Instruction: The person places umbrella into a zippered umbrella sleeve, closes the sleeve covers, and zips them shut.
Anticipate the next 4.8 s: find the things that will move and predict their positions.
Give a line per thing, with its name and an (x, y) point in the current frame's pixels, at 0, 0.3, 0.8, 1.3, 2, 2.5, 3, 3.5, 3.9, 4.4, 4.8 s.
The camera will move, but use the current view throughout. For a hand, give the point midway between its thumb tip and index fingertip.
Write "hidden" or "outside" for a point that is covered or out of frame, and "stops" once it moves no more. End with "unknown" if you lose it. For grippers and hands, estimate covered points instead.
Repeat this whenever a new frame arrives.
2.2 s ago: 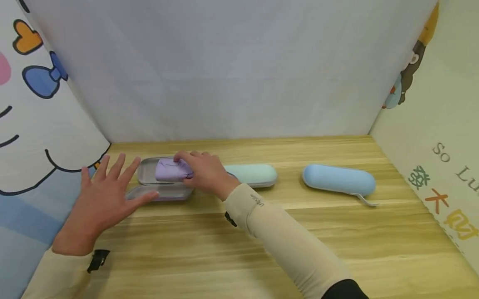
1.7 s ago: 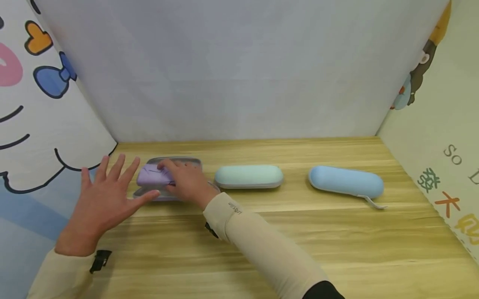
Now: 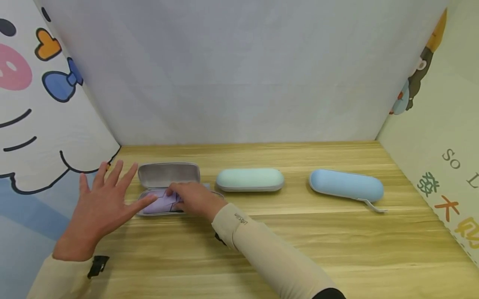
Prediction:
folded lavender umbrella: (172, 203) (173, 202) (175, 203) (196, 215) (241, 231) (269, 232) stops
purple zippered umbrella case: (169, 190) (169, 190) (172, 191) (193, 203) (235, 218) (263, 219) stops
right hand: (172, 199) (172, 199) (175, 201) (196, 214) (239, 229) (269, 228) (298, 219) (288, 226) stops

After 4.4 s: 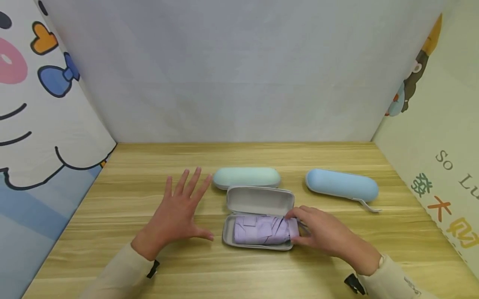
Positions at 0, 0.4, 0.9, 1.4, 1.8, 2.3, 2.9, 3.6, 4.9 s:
purple zippered umbrella case: (260, 218) (260, 218) (259, 218) (258, 217) (258, 217) (258, 217) (258, 224) (259, 230) (253, 220)
left hand: (210, 204) (217, 206) (221, 207) (216, 200) (224, 196) (238, 207) (241, 222) (246, 234) (233, 212)
right hand: (284, 226) (284, 225) (279, 227) (286, 230) (281, 225) (272, 215) (268, 205) (269, 234) (267, 221)

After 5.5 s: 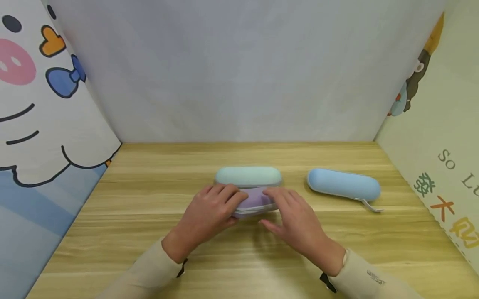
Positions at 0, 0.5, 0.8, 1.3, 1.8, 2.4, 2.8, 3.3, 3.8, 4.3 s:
purple zippered umbrella case: (249, 202) (257, 197) (263, 200) (260, 188) (252, 176) (245, 173) (246, 171) (251, 182) (255, 194) (252, 204)
left hand: (240, 203) (249, 196) (251, 195) (251, 188) (245, 179) (237, 176) (232, 170) (236, 178) (240, 188) (244, 202)
right hand: (258, 204) (262, 196) (264, 196) (268, 186) (262, 189) (268, 183) (281, 178) (275, 179) (274, 177) (263, 183)

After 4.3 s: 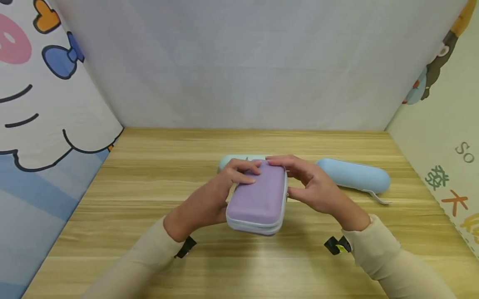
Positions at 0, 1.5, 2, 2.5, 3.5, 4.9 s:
purple zippered umbrella case: (258, 196) (259, 164) (256, 167) (256, 163) (255, 160) (239, 161)
left hand: (250, 195) (252, 166) (252, 167) (246, 164) (236, 158) (258, 164)
right hand: (270, 174) (264, 175) (264, 175) (280, 168) (278, 170) (256, 173)

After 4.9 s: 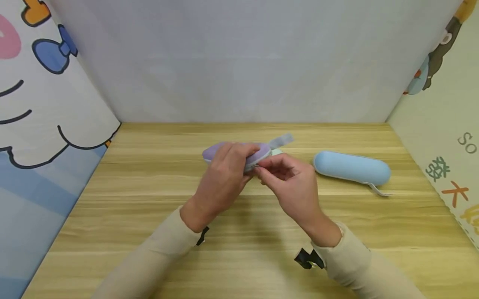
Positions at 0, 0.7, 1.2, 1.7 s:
purple zippered umbrella case: (237, 155) (240, 151) (245, 149) (240, 153)
left hand: (255, 158) (251, 149) (246, 154) (237, 167)
right hand: (254, 168) (261, 162) (273, 156) (266, 170)

